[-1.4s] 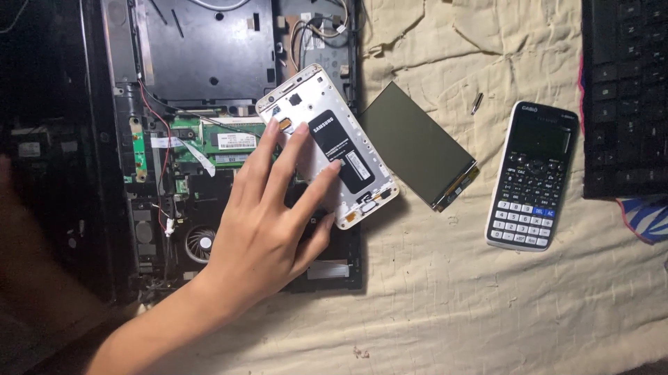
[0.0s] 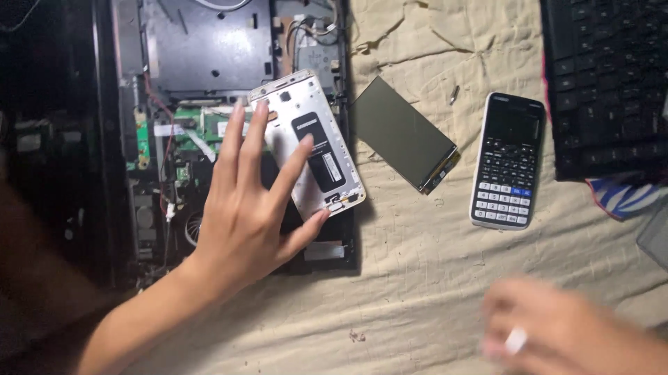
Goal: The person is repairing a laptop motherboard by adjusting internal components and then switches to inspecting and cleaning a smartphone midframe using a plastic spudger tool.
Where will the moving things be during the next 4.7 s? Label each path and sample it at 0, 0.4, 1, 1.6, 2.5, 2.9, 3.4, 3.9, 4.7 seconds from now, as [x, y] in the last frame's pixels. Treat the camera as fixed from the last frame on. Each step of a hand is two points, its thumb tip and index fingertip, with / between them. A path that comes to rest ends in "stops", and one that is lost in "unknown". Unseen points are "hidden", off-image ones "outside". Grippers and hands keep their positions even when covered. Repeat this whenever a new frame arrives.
silver Samsung phone midframe: [307, 146] [304, 145] [297, 145] [299, 156] stops
white pen-shaped screwdriver tool: [515, 342] [448, 258] [309, 83] [297, 94] [288, 89] [287, 82] [286, 88] [290, 86] [283, 92]
left hand: [327, 205]/[312, 139] [318, 207]/[313, 143] [305, 197]/[307, 141] [303, 202]/[306, 150] [302, 201]/[304, 151] [300, 200]/[303, 150] [297, 199]/[299, 151] stops

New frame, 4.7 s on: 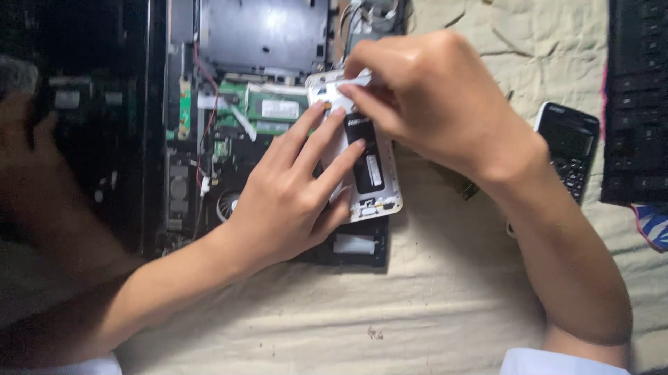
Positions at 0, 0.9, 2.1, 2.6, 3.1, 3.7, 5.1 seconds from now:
silver Samsung phone midframe: [355, 147] [353, 149] [365, 160] stops
left hand: [347, 192]/[358, 144] [348, 194]/[358, 145] [395, 286]/[391, 193] [382, 267]/[392, 194] stops
right hand: [353, 89]/[360, 81] [361, 85]/[363, 77] [372, 97]/[367, 72] [383, 111]/[349, 57] [372, 97]/[380, 73] [379, 104]/[339, 42] [378, 96]/[380, 72]

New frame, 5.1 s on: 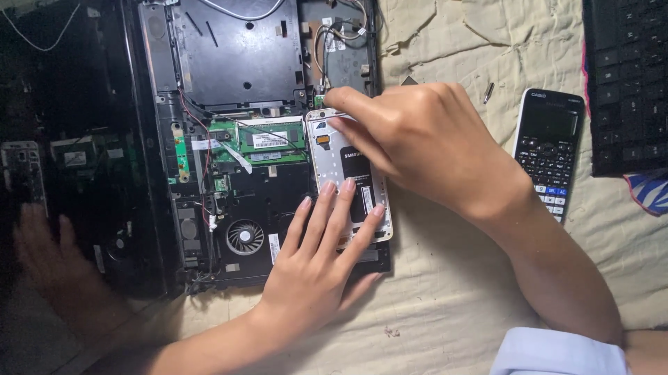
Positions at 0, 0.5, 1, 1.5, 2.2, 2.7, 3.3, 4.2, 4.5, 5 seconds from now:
white pen-shaped screwdriver tool: hidden hidden hidden [377, 107] [372, 117] [390, 84] [594, 34] [588, 47] [486, 121] [442, 116]
right hand: [342, 120]/[339, 98] [353, 125]/[352, 115] [355, 132]/[335, 108] [352, 128]/[336, 105] [364, 131]/[348, 98] [427, 98]/[388, 71] [592, 29]/[578, 31] [595, 71]/[561, 26] [457, 129]/[472, 112] [381, 125]/[387, 120]

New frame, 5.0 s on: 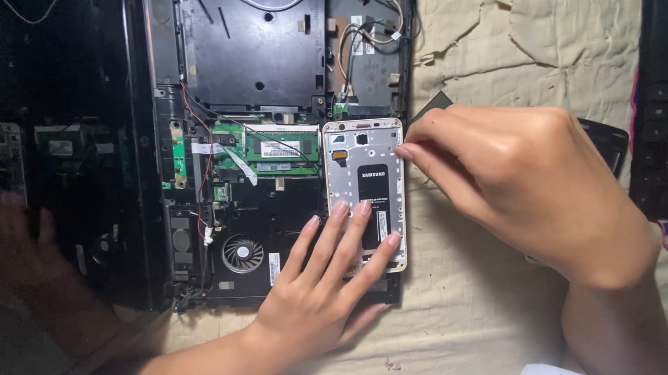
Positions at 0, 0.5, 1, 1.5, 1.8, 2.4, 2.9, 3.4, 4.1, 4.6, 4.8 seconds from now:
white pen-shaped screwdriver tool: [487, 146] [438, 135] [437, 130] [440, 139] [446, 135] [413, 149] [440, 137] [419, 139] [429, 136] [424, 140] [422, 141]
right hand: [418, 150]/[426, 144] [419, 135]/[431, 133] [419, 135]/[436, 130] [416, 142]/[439, 136] [411, 135]/[449, 140] [423, 152]/[426, 138] [414, 126]/[433, 134] [406, 136]/[422, 131] [411, 132]/[410, 96] [409, 118]/[409, 104] [405, 133]/[395, 97]

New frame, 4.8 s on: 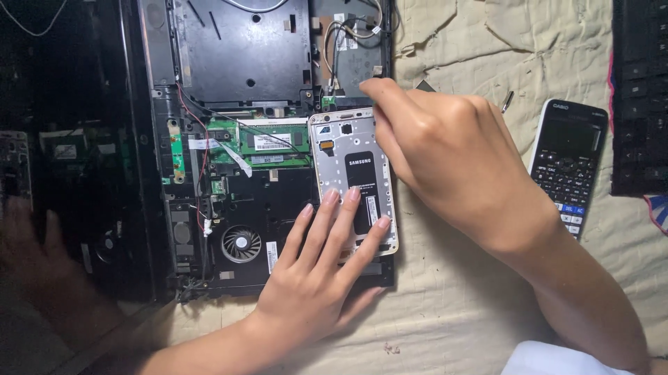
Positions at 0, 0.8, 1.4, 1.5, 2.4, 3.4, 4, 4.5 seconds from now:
right hand: [385, 115]/[373, 82] [387, 131]/[355, 63] [398, 135]/[377, 103] [388, 129]/[384, 109] [390, 122]/[391, 107] [396, 129]/[376, 93] [397, 126]/[398, 113] [394, 127]/[373, 88]

